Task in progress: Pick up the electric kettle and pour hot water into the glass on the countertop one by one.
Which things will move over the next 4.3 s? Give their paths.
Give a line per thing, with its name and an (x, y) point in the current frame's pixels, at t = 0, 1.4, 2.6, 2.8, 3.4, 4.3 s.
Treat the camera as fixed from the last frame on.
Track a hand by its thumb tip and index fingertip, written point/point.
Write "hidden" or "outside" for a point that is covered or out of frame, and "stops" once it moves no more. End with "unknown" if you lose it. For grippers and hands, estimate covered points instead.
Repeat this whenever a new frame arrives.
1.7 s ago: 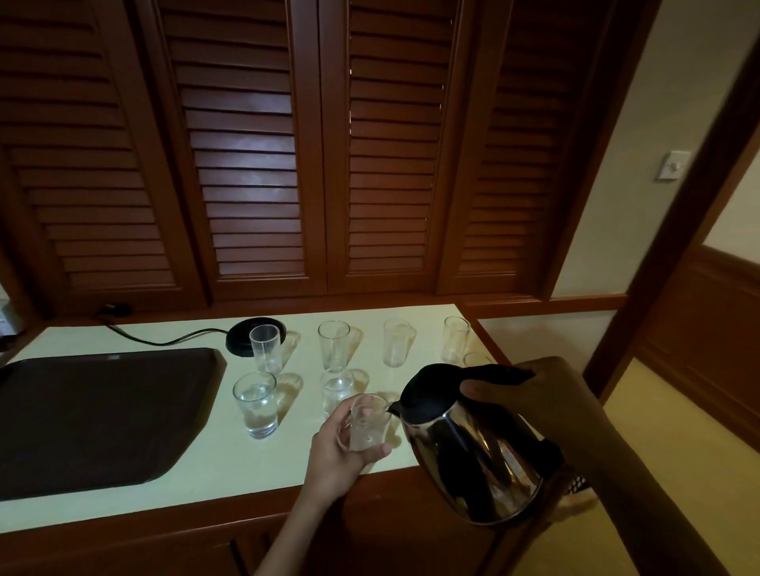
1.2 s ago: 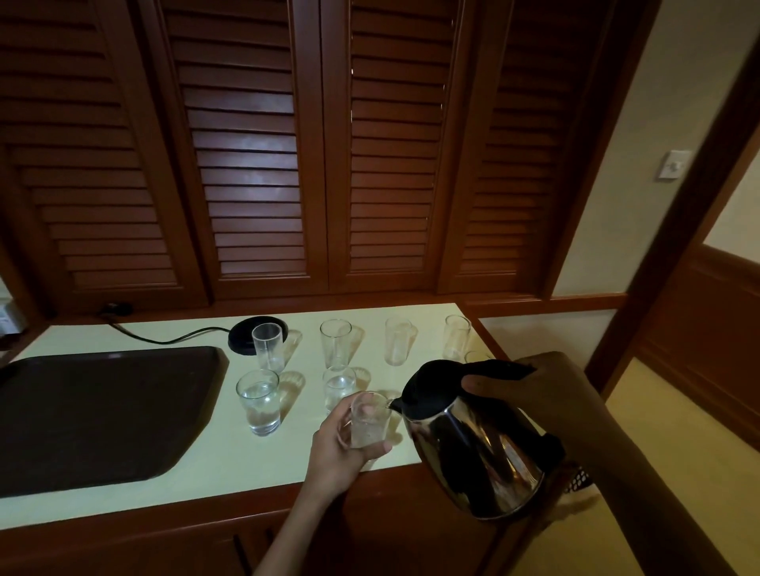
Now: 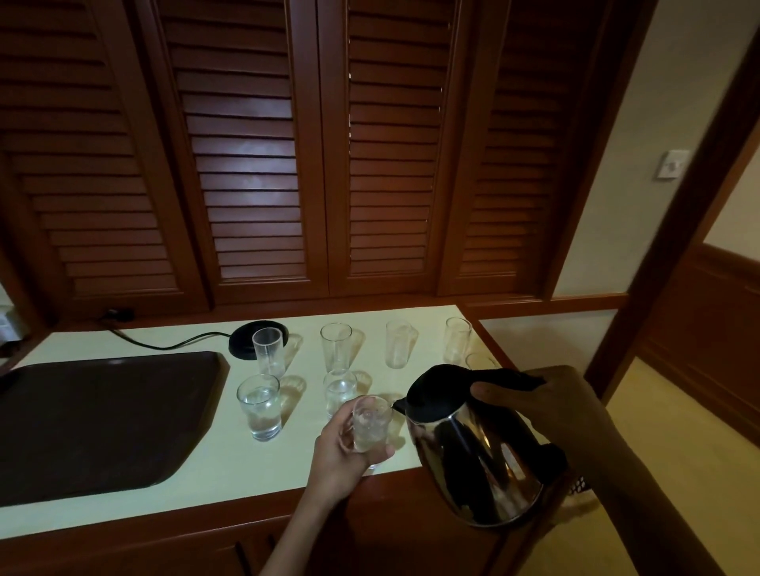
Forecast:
steel electric kettle: (476, 447) (544, 432) (595, 437) (592, 433) (543, 464) (475, 464)
small clear glass: (370, 429) (415, 388) stops
small clear glass: (480, 361) (480, 361) (501, 363) (508, 367) (450, 424) (380, 444)
left hand: (393, 455)/(375, 408) (438, 408)/(417, 373) (502, 388)/(477, 355) (507, 394)/(485, 360) (455, 454)/(433, 410) (400, 463)/(379, 417)
right hand: (474, 388)/(502, 407) (579, 396)/(582, 404) (628, 402)/(632, 411) (626, 400)/(628, 408) (574, 427)/(583, 431) (478, 416)/(497, 426)

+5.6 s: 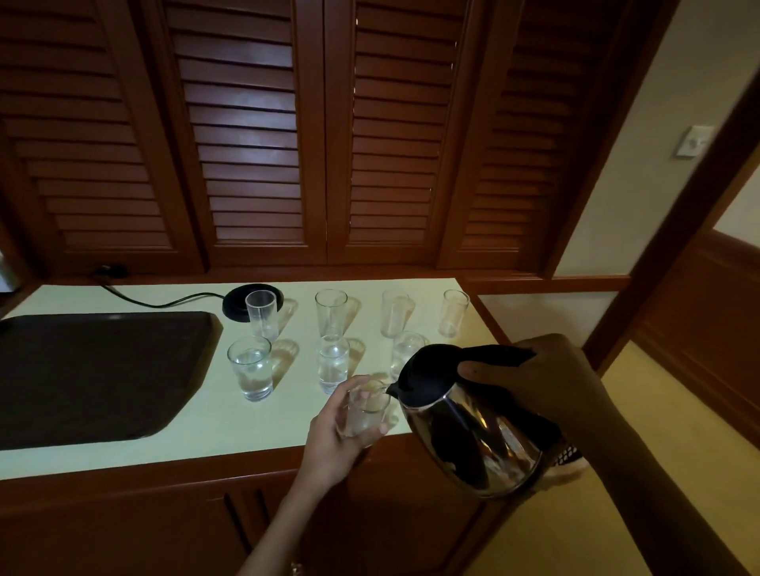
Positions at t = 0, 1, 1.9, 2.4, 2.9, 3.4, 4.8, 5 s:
steel electric kettle: (470, 422) (472, 424) (475, 425) (481, 431) (556, 425) (580, 413) (583, 386) (590, 380)
small clear glass: (365, 411) (366, 409) (370, 408) (378, 408) (456, 382) (487, 356) (488, 347) (488, 347)
clear drinking glass: (452, 312) (452, 312) (452, 312) (452, 312) (452, 312) (452, 312) (462, 311) (472, 299)
left hand: (388, 428)/(369, 382) (388, 429)/(369, 381) (392, 425)/(372, 378) (397, 427)/(379, 381) (471, 403)/(455, 360) (504, 376)/(481, 340) (474, 326)/(462, 313) (493, 305)/(469, 295)
right hand: (461, 363)/(493, 378) (470, 365)/(489, 376) (475, 364)/(491, 374) (502, 383)/(513, 390) (612, 401)/(610, 406) (633, 382)/(632, 391) (622, 356)/(625, 363) (635, 351)/(626, 359)

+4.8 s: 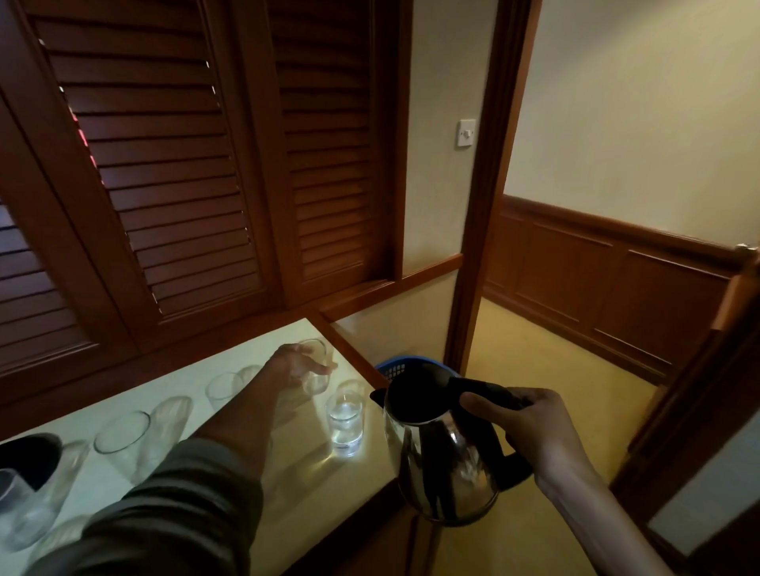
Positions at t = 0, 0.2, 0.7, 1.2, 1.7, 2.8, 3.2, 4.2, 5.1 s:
steel electric kettle: (441, 445) (442, 444) (416, 464) (358, 551) outside outside outside stops
clear drinking glass: (313, 366) (318, 351) (268, 350) (178, 528) outside outside outside outside outside
left hand: (330, 380)/(316, 366) (340, 353)/(316, 345) (293, 364)/(276, 318) (219, 540)/(190, 472) outside/(171, 557) outside outside outside outside
right hand: (464, 396)/(469, 398) (470, 397)/(469, 397) (449, 413)/(450, 417) (396, 512)/(398, 450) outside/(354, 512) outside/(303, 548) outside/(290, 531) outside/(295, 527) outside/(294, 528)

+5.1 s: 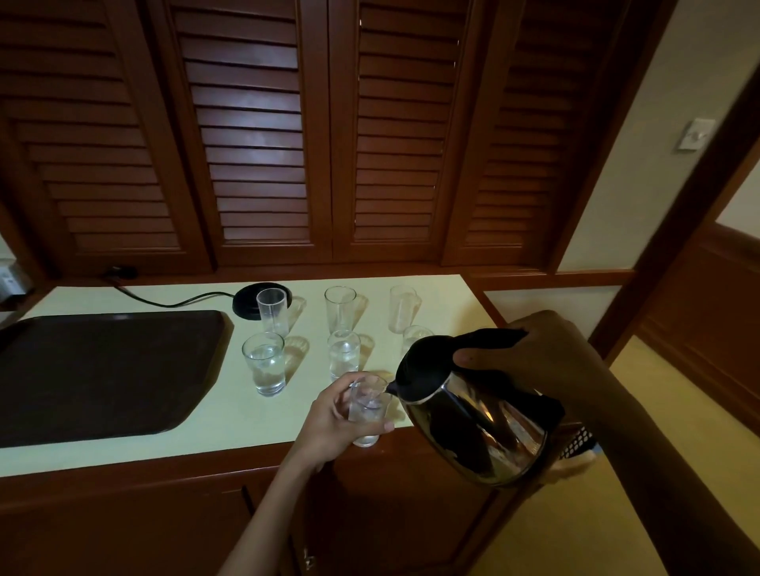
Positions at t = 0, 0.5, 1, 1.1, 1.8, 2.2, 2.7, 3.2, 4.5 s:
steel electric kettle: (471, 410) (473, 410) (475, 411) (476, 411) (563, 377) (594, 373) (602, 370) (585, 367) (537, 370)
clear drinking glass: (368, 410) (370, 410) (371, 408) (372, 407) (446, 271) (464, 277) (461, 303) stops
clear drinking glass: (401, 309) (401, 309) (401, 309) (401, 309) (401, 309) (401, 309) (401, 309) hidden (409, 291)
left hand: (390, 429)/(374, 385) (394, 428)/(378, 385) (392, 428)/(378, 385) (393, 424)/(378, 382) (468, 278)/(451, 249) (482, 285)/(465, 265) (475, 311)/(459, 293) (457, 306)/(450, 257) (425, 298)/(412, 288)
right hand: (462, 357)/(483, 358) (466, 356)/(485, 357) (478, 351)/(490, 358) (488, 354)/(501, 362) (606, 342)/(600, 348) (639, 336)/(631, 350) (646, 339)/(647, 353) (627, 330)/(619, 340) (564, 334)/(569, 345)

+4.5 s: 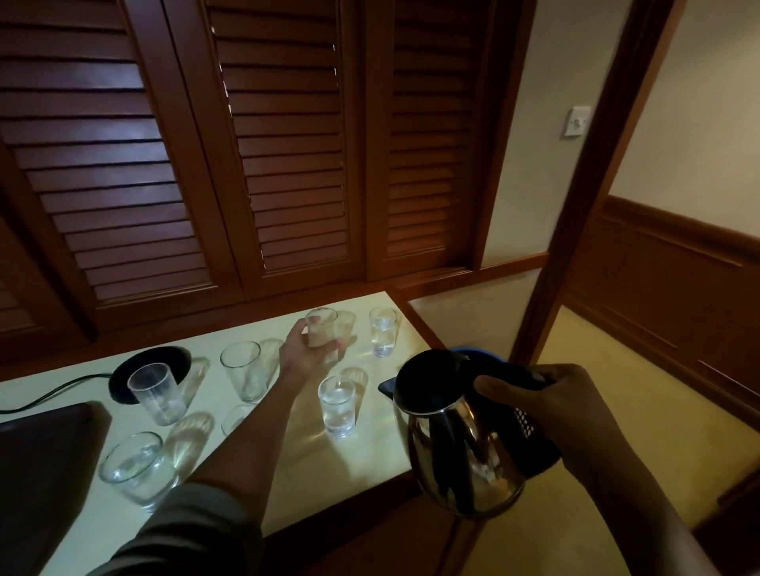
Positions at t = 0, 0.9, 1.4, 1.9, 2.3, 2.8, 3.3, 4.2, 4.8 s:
steel electric kettle: (457, 433) (379, 494) (305, 545) outside (282, 568) (288, 559) (289, 553) (302, 551) (297, 562)
clear drinking glass: (322, 334) (206, 420) (152, 543) outside outside outside outside outside outside
left hand: (340, 339)/(324, 329) (260, 422)/(217, 372) (215, 542)/(177, 480) (225, 573)/(187, 503) outside/(199, 512) (236, 575)/(200, 507) outside/(203, 509) (245, 574)/(211, 507) (251, 572)/(220, 505)
right hand: (478, 390)/(489, 389) (401, 433)/(414, 429) (331, 461)/(348, 467) (238, 520)/(295, 483) (241, 503)/(297, 478) (238, 491)/(300, 472) (243, 485)/(303, 468) (249, 490)/(312, 466) (241, 505)/(316, 468)

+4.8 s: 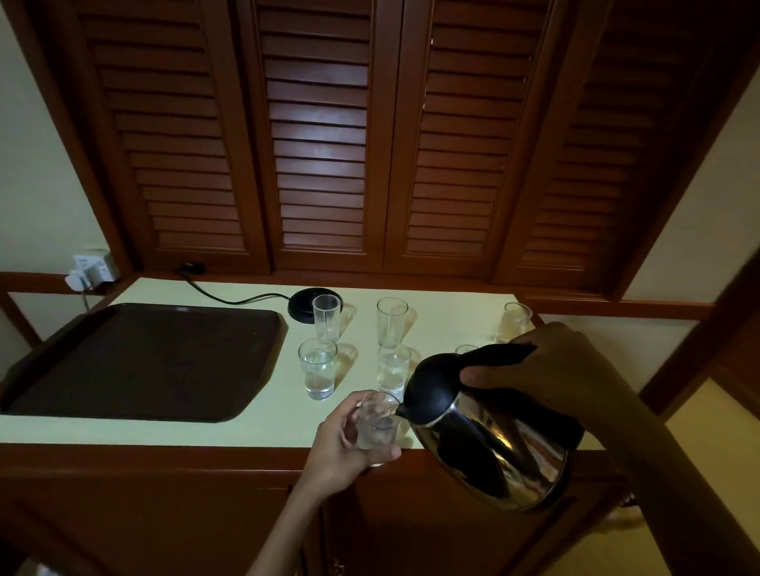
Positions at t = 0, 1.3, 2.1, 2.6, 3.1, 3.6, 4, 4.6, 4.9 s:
steel electric kettle: (484, 430) (568, 405) (621, 383) (618, 383) (570, 390) (537, 386) (546, 386) (528, 395) (512, 399)
clear drinking glass: (376, 426) (441, 313) (462, 310) (462, 318) stops
flared clear glass: (392, 322) (392, 322) (392, 322) (392, 322) (392, 322) (392, 319) (399, 314) (415, 307) (389, 360)
left hand: (398, 457)/(381, 402) (455, 333)/(437, 292) (466, 317)/(455, 301) (463, 334)/(448, 304) (383, 305)/(377, 279) (394, 313)/(393, 331) (411, 317)/(411, 315) (437, 329)/(422, 285) (410, 389)/(393, 333)
right hand: (465, 371)/(497, 381) (613, 367)/(635, 386) (683, 352)/(665, 366) (678, 352)/(663, 358) (621, 350)/(620, 371) (580, 346)/(582, 359) (592, 345)/(585, 355) (580, 352)/(578, 370) (585, 360)/(551, 360)

